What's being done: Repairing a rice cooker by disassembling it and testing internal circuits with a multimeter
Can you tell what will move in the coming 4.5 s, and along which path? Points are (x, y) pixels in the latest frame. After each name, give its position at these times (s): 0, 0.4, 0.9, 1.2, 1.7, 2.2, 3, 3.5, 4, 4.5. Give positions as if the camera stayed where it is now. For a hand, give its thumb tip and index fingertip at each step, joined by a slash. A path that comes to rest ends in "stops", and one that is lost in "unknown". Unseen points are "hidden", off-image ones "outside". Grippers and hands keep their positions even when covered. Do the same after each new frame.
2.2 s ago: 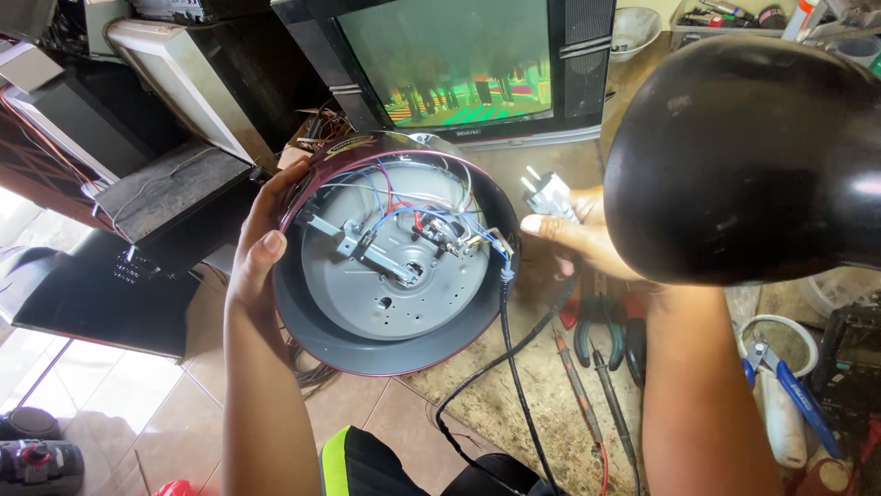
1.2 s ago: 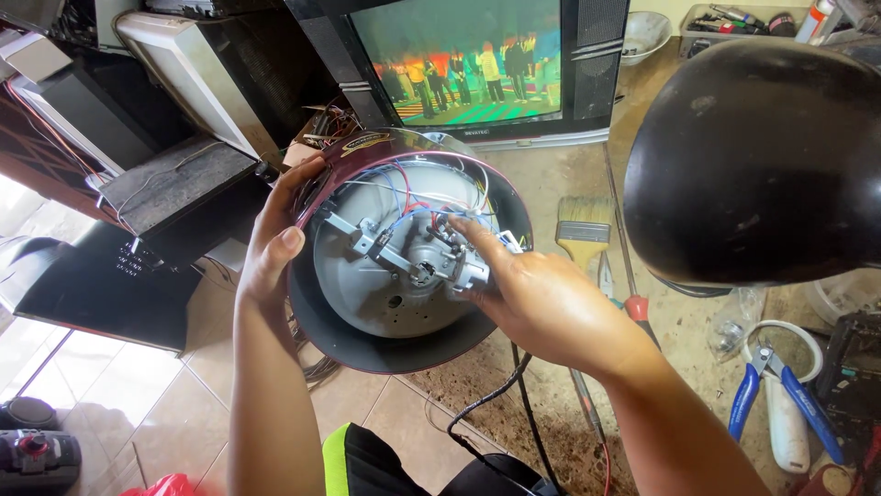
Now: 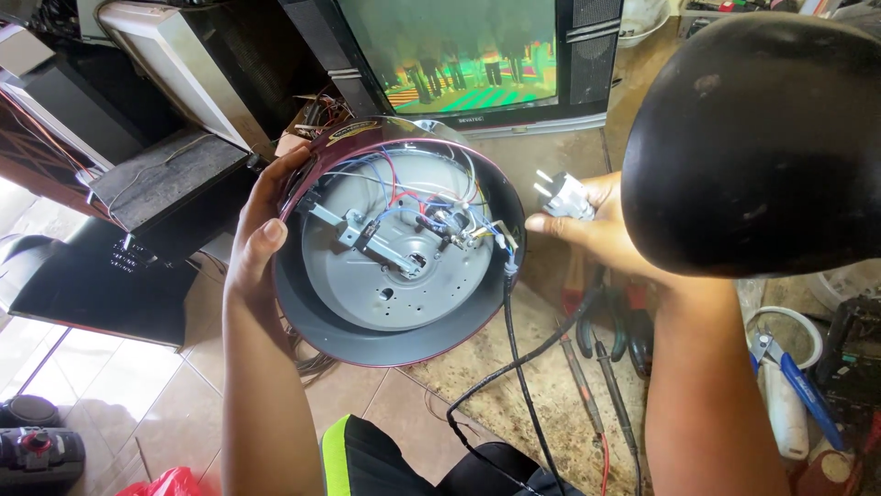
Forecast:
grey power plug with black cord: (566, 197) (516, 221) (536, 211) (546, 207) (548, 205) (548, 205) (554, 199) stops
left hand: (274, 226)/(305, 153) (286, 231)/(310, 154) (283, 231)/(308, 154) (284, 231)/(309, 153) (283, 236)/(308, 156) (281, 238)/(307, 155) (299, 224)/(321, 147) (297, 231)/(319, 152) stops
right hand: (528, 224)/(588, 238) (497, 259)/(534, 257) (526, 243)/(554, 254) (531, 234)/(553, 243) (531, 233)/(548, 243) (530, 232)/(545, 241) (523, 217)/(539, 230) (522, 216)/(536, 230) (522, 218)/(533, 228) (521, 221)/(529, 228)

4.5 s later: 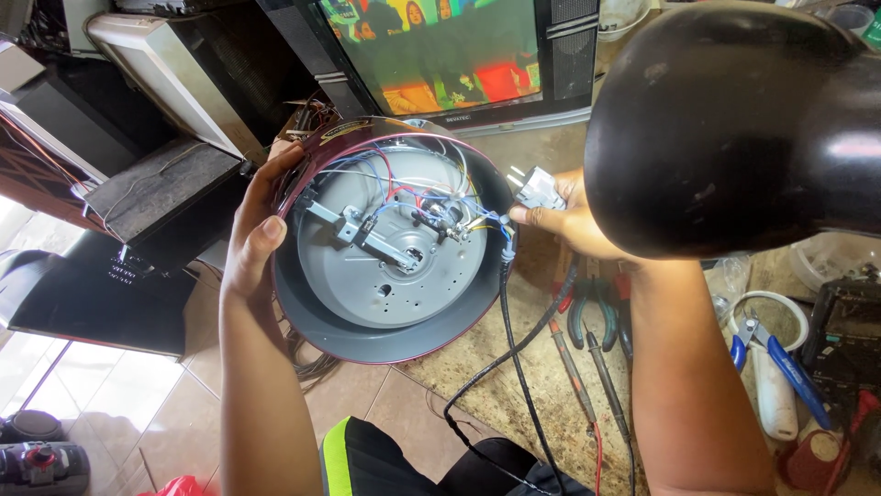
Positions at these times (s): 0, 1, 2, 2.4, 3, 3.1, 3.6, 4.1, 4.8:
pink rice cooker: (394, 241) (389, 241) (390, 241) (386, 243) (365, 252) (366, 253) (437, 237) (492, 229) (511, 218)
grey power plug with black cord: (538, 190) (539, 189) (542, 188) (546, 181) (521, 197) (524, 200) (575, 211) (652, 222) (691, 270)
left hand: (281, 228)/(305, 152) (283, 232)/(303, 156) (282, 233)/(303, 158) (275, 240)/(296, 163) (236, 246)/(271, 170) (211, 225)/(261, 173) (307, 242)/(325, 217) (357, 195)/(384, 181) (363, 212)/(380, 180)
right hand: (509, 213)/(516, 220) (526, 211)/(539, 221) (526, 208)/(544, 220) (522, 206)/(540, 224) (488, 222)/(508, 235) (492, 225)/(506, 236) (558, 236)/(574, 236) (631, 238)/(626, 238) (646, 272)/(648, 257)

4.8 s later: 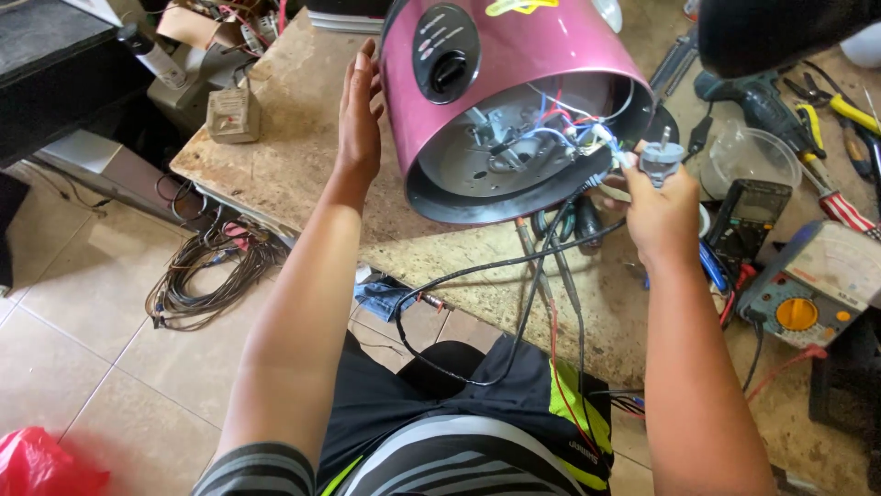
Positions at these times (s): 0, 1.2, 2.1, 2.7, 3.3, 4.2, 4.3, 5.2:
pink rice cooker: (512, 99) (504, 104) (490, 105) (489, 109) (487, 113) (500, 112) stops
grey power plug with black cord: (661, 160) (576, 230) (598, 232) (615, 275) stops
white magnifying glass: (703, 227) (703, 227) (703, 227) (685, 254) (708, 257) (553, 318) (451, 326) hidden
blue-handled wire cutters: (709, 262) (709, 262) (709, 262) (709, 262) (687, 237) (705, 254) (705, 254) (687, 248)
left hand: (360, 62)/(369, 39) (439, 200)/(428, 197) (451, 218)/(440, 210) (451, 238)/(438, 224) (451, 240)/(431, 218) (468, 319)/(482, 311) (435, 309)/(469, 318) (395, 225)/(361, 169)
right hand: (626, 160)/(628, 147) (574, 252)/(584, 254) (585, 245)/(607, 239) (672, 298)/(695, 274) (718, 273)/(745, 254) (570, 363)/(594, 343) (479, 396)/(493, 373) (649, 273)/(646, 258)

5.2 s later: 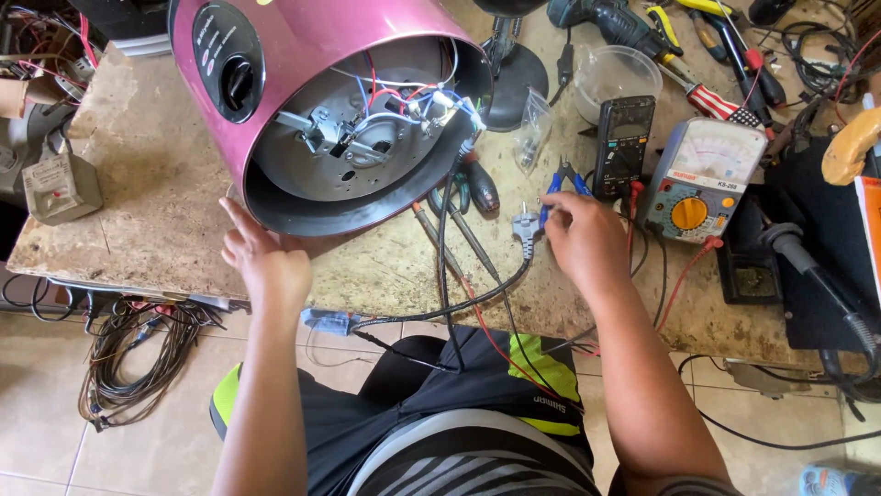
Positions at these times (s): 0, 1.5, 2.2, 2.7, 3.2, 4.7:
pink rice cooker: (333, 107) (333, 107) (333, 107) (328, 60) (295, 45) (273, 67)
blue-handled wire cutters: (566, 185) (585, 170) hidden hidden hidden (571, 185)
left hand: (283, 250)/(220, 203) (491, 279)/(489, 269) (320, 196)/(277, 140) (252, 4)/outside outside outside
right hand: (548, 217)/(541, 202) (544, 220)/(543, 225) (535, 216)/(538, 222) (539, 225)/(541, 214) (542, 208)/(540, 205) (518, 80)/(522, 85)

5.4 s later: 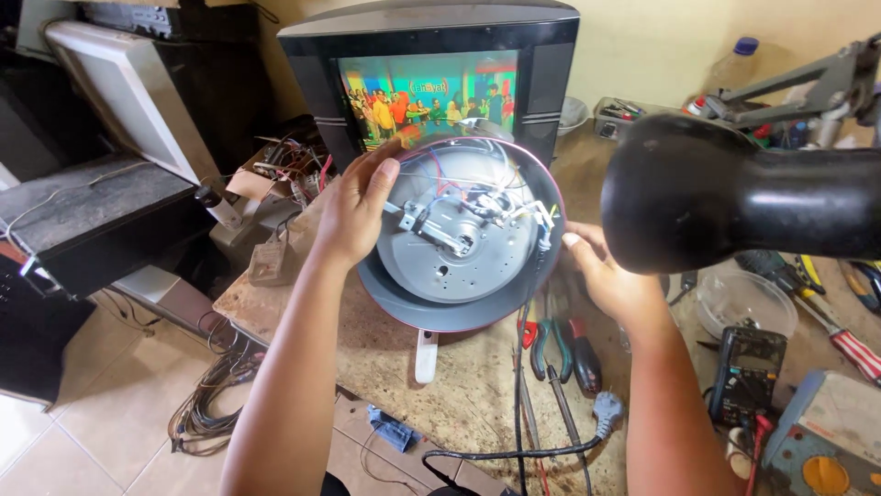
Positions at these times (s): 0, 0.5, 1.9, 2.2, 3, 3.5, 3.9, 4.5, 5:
pink rice cooker: (458, 230) (470, 231) (473, 222) (464, 218) (463, 218) (463, 220) (471, 222) (477, 210) (479, 228)
left hand: (396, 164)/(402, 144) (415, 186)/(410, 153) (426, 176)/(421, 147) (405, 167)/(408, 141) (392, 174)/(398, 148) (399, 168)/(405, 142) (392, 160)/(404, 141) (396, 163)/(398, 136) (388, 328)/(403, 321)
right hand: (573, 238)/(566, 225) (572, 233)/(566, 220) (578, 246)/(577, 248) (568, 244)/(567, 244) (561, 240)/(563, 239) (563, 242)/(564, 242) (570, 235)/(570, 236) (564, 216)/(564, 202) (575, 251)/(569, 233)

